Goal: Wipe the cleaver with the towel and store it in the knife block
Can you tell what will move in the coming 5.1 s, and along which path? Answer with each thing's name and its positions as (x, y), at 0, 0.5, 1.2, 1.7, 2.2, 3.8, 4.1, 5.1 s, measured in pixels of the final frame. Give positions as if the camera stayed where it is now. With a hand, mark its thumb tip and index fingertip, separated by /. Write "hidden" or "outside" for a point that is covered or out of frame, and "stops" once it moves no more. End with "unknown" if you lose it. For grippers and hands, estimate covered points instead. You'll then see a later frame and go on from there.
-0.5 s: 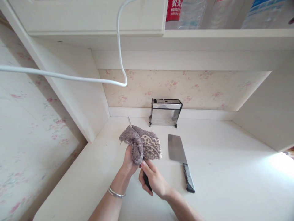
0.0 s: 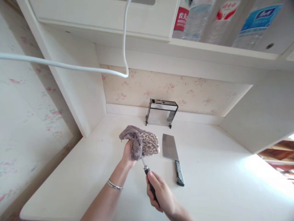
gray-brown patterned towel: hidden (128, 138) (144, 142) (141, 144) (116, 135) hidden (167, 156) (223, 168)
honing steel with black handle: (144, 165) (157, 183) (145, 160) (150, 173) (170, 180) (156, 162) stops
right hand: (149, 171)/(148, 183) (167, 191)/(165, 209) (146, 165)/(146, 165) (153, 185)/(156, 189) (179, 190)/(175, 184) (168, 162)/(167, 162) (176, 157)/(174, 150) (234, 166)/(232, 164)

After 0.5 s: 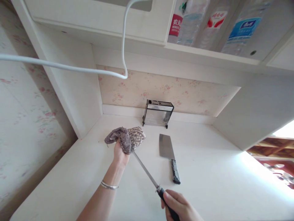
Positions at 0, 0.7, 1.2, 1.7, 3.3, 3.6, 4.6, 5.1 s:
gray-brown patterned towel: (125, 138) (142, 141) (138, 143) (114, 135) hidden (163, 153) (215, 165) (206, 153)
honing steel with black handle: (154, 182) (142, 160) (147, 172) (166, 179) (152, 162) stops
left hand: (123, 135)/(127, 130) (137, 141)/(141, 141) (135, 139)/(139, 138) (110, 133)/(115, 127) unknown
right hand: (164, 189)/(161, 206) (143, 164)/(143, 164) (150, 184)/(153, 188) (175, 187)/(171, 182) (164, 161)/(164, 160) (172, 155)/(170, 149) (225, 163)/(224, 161) (187, 171)/(176, 164)

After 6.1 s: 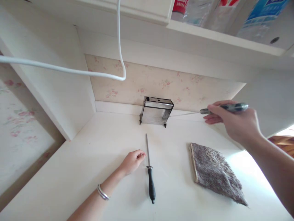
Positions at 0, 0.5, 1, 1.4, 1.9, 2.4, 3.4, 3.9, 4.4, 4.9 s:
steel cleaver with dark handle: (200, 112) (180, 87) (179, 88) (176, 87) (172, 97) (173, 98) (175, 100) stops
honing steel with black handle: (149, 166) (149, 166) (149, 166) (149, 166) (149, 166) (149, 166) (161, 143) (159, 77) (162, 76) (165, 84)
left hand: (146, 155)/(146, 157) (144, 154)/(145, 157) (144, 154)/(145, 158) (145, 154)/(145, 158) (146, 154)/(146, 158) (146, 155)/(147, 157) (162, 141)/(162, 142) (161, 69)/(155, 69) (168, 69)/(160, 68) (169, 81)/(164, 79)
right hand: (207, 107)/(209, 106) (189, 73)/(192, 79) (185, 73)/(189, 79) (182, 73)/(186, 79) (172, 90)/(174, 94) unknown

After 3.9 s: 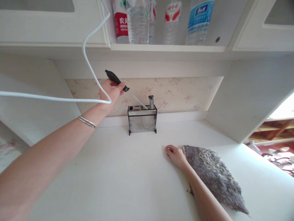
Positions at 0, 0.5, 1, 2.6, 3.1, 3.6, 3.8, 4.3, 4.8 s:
steel cleaver with dark handle: (152, 106) (152, 106) (152, 106) (154, 105) (183, 100) (194, 104) (192, 103) (191, 105) (191, 105)
gray-brown patterned towel: (214, 174) (214, 174) (214, 174) (214, 174) (214, 174) (214, 174) (214, 174) (206, 172) (220, 178)
honing steel with black handle: (127, 90) (134, 87) (142, 93) (144, 105) (170, 101) (183, 104) (181, 103) (180, 105) (180, 105)
black and steel knife block: (142, 119) (142, 119) (142, 119) (145, 120) (170, 115) (181, 117) (180, 118) stops
left hand: (125, 83)/(121, 83) (136, 81)/(130, 80) (144, 89)/(140, 88) (130, 117)/(136, 116) unknown
right hand: (167, 149)/(166, 150) (167, 149)/(165, 150) (167, 149)/(165, 150) (157, 105)/(156, 107) (187, 101)/(185, 103) (198, 105)/(197, 107) (196, 106)/(195, 107) (189, 145)/(190, 142) (202, 170)/(199, 158)

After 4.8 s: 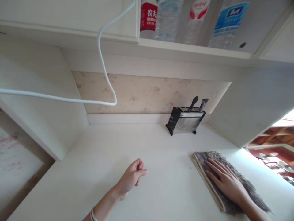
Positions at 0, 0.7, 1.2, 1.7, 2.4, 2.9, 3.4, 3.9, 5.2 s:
gray-brown patterned towel: (225, 180) (223, 187) stops
left hand: (147, 169)/(140, 169) (136, 157)/(141, 166) (141, 161)/(141, 170) stops
right hand: (208, 172)/(205, 160) (135, 158)/(135, 167) (140, 162)/(139, 172) (141, 165)/(139, 174) (140, 162)/(139, 174) stops

